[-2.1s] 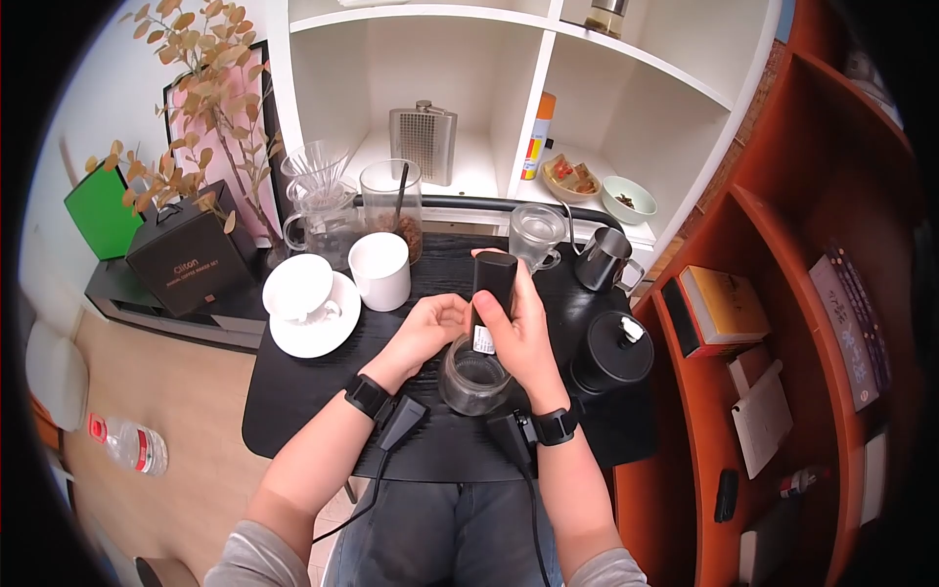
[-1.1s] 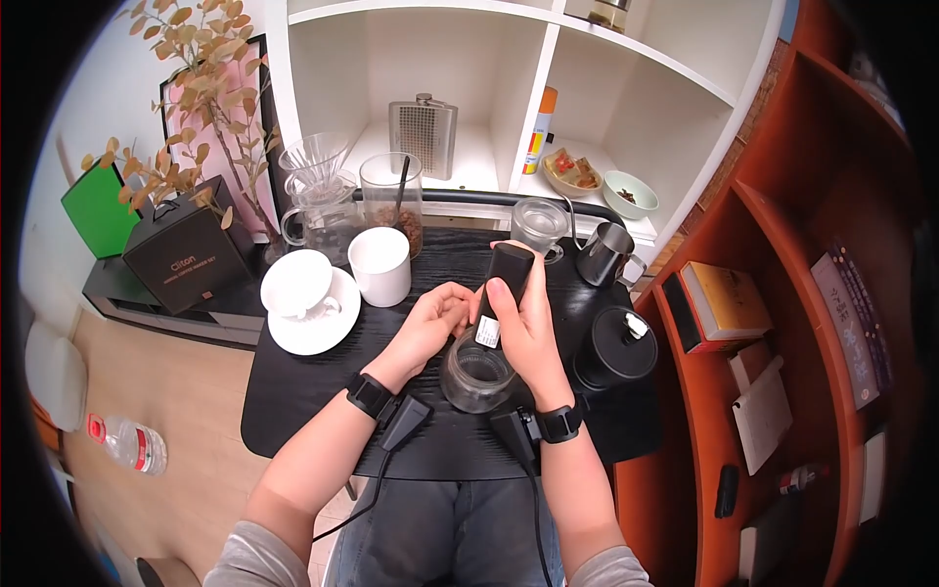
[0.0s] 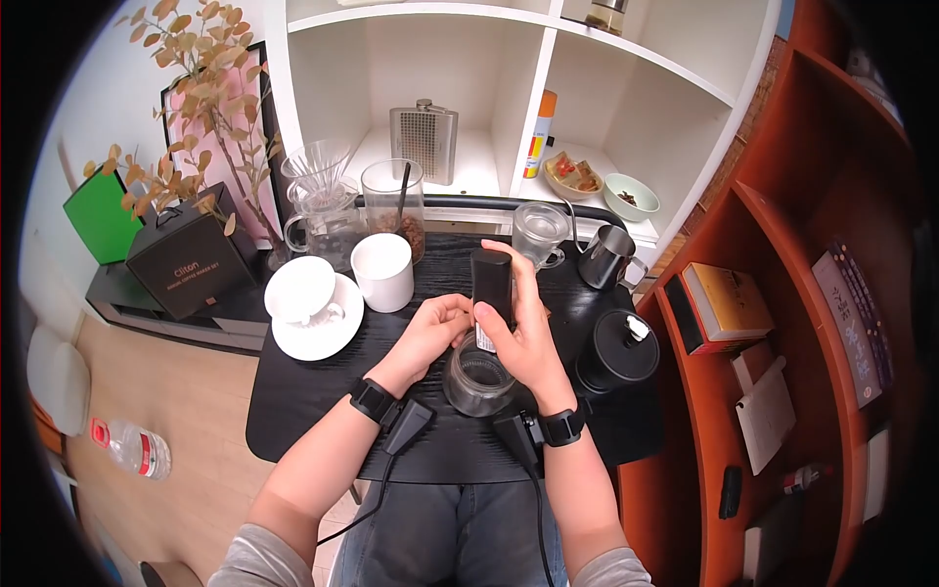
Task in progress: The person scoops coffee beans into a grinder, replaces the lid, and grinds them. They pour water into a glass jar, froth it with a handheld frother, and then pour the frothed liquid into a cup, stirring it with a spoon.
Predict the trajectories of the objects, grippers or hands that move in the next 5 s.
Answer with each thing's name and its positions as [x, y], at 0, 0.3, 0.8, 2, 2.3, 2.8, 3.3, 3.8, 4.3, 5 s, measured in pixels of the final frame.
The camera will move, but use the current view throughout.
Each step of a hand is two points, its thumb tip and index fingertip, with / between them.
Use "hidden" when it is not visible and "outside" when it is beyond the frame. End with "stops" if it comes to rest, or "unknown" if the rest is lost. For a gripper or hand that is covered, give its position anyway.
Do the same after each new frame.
black handheld milk frother: [491, 295] [504, 290] [511, 286] [514, 291] [504, 289] [491, 289] [500, 292] [505, 294] [491, 293] [503, 294]
left hand: [476, 313]/[483, 315] [478, 311]/[485, 317] [476, 312]/[484, 314] [480, 311]/[486, 319] [478, 315]/[490, 316] [478, 313]/[494, 315] [476, 313]/[498, 328] [477, 310]/[500, 327] [480, 312]/[503, 316] [475, 309]/[496, 319]
right hand: [477, 304]/[495, 242] [477, 304]/[516, 247] [480, 300]/[527, 255] [475, 297]/[528, 264] [474, 305]/[519, 246] [468, 314]/[487, 241] [468, 313]/[514, 248] [476, 310]/[505, 256] [462, 320]/[505, 248] [465, 311]/[522, 255]

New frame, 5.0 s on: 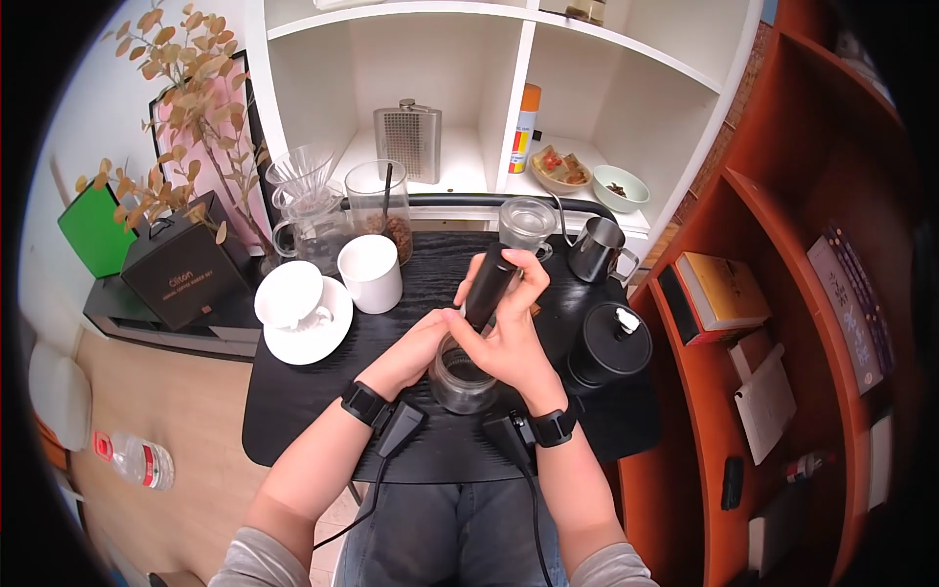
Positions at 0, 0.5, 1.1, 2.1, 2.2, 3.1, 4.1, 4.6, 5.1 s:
black handheld milk frother: [486, 291] [462, 294] [487, 292] [496, 290] [491, 290] [493, 295] [479, 302] [484, 301] [465, 289]
right hand: [449, 309]/[503, 250] [446, 313]/[461, 239] [454, 306]/[500, 245] [462, 296]/[514, 258] [460, 297]/[510, 256] [467, 303]/[495, 255] [458, 318]/[470, 249] [464, 299]/[473, 254] [446, 316]/[469, 243]

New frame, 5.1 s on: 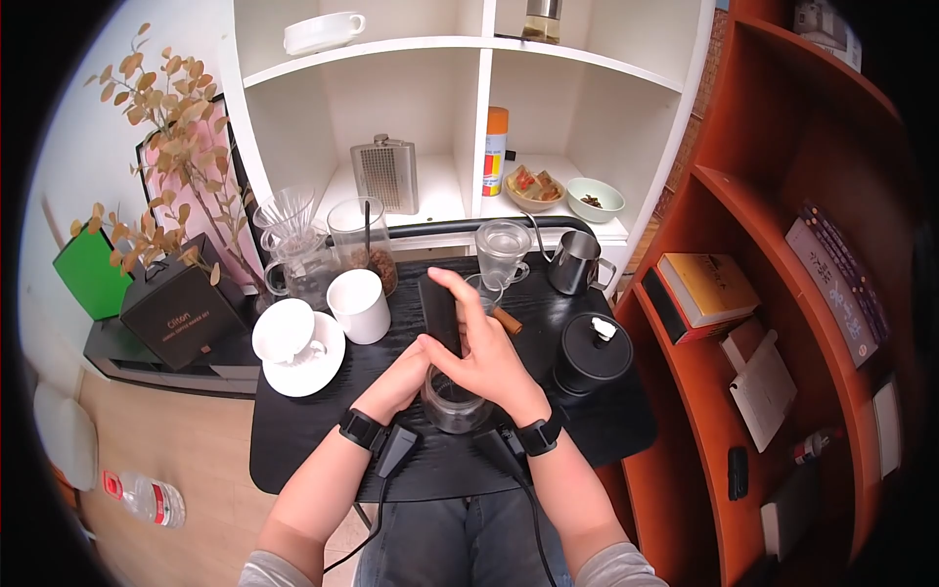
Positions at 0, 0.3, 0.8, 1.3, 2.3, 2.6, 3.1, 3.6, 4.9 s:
black handheld milk frother: [442, 314] [443, 321] [459, 314] [441, 314] [439, 321] [441, 316] [468, 312] [455, 318] [444, 322]
right hand: [426, 340]/[441, 271] [428, 339]/[425, 282] [434, 330]/[471, 279] [427, 339]/[442, 268] [424, 340]/[417, 284] [429, 339]/[426, 271] [442, 323]/[473, 280] [430, 332]/[467, 281] [424, 342]/[430, 284]

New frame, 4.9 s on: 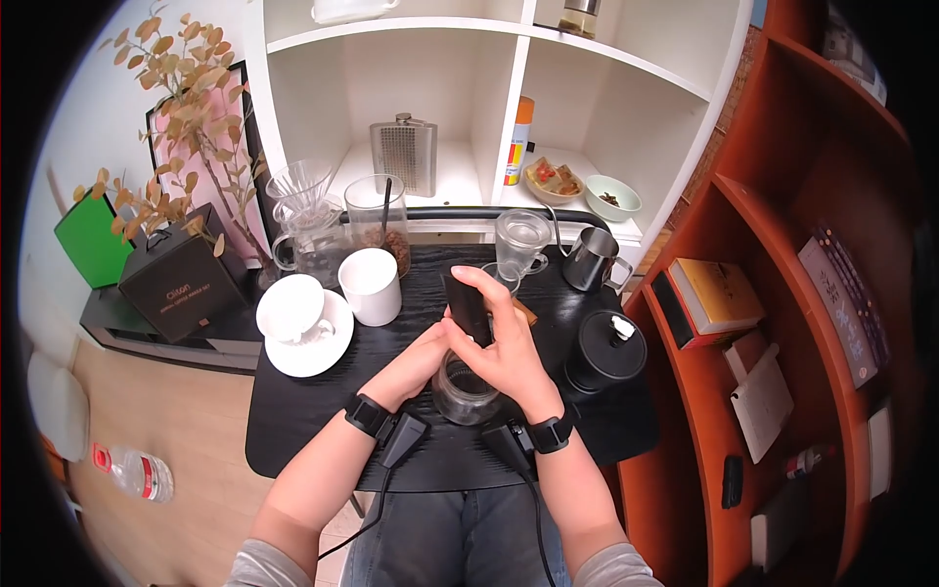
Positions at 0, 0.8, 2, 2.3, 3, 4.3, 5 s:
right hand: [444, 328]/[457, 269] [448, 319]/[496, 263] [453, 314]/[502, 267] [448, 325]/[469, 262] [461, 318]/[479, 278] [455, 319]/[486, 279] [444, 323]/[473, 255]

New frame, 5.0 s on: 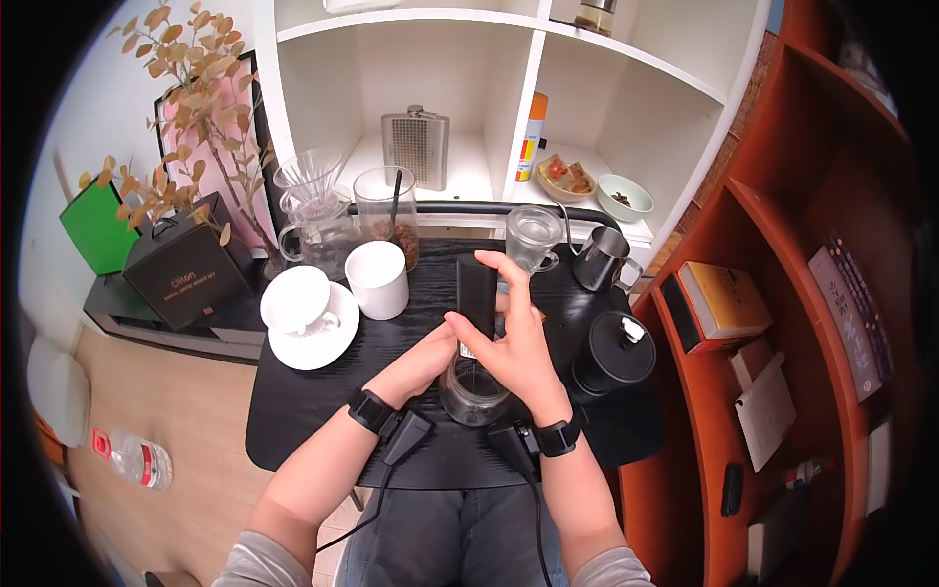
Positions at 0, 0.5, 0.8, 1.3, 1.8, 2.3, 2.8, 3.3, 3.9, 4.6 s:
right hand: [452, 321]/[484, 252] [458, 316]/[484, 266] [467, 311]/[511, 274] [449, 328]/[462, 265] [461, 314]/[509, 278] [452, 321]/[486, 257] [460, 318]/[490, 269] [451, 324]/[492, 262] [462, 320]/[470, 271] [458, 326]/[474, 259]

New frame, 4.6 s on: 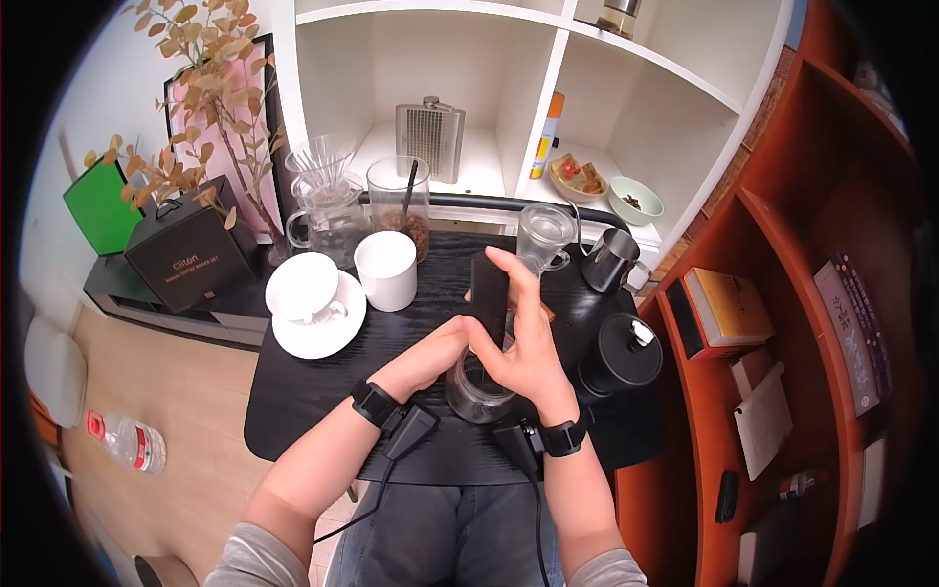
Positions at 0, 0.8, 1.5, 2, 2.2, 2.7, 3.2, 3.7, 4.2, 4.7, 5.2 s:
right hand: [470, 320]/[492, 254] [471, 317]/[524, 272] [467, 318]/[477, 265] [466, 316]/[523, 271] [463, 321]/[510, 259] [471, 316]/[493, 270] [469, 316]/[519, 269] [468, 315]/[484, 264] [472, 310]/[521, 270] [459, 323]/[480, 256] [465, 316]/[513, 270]

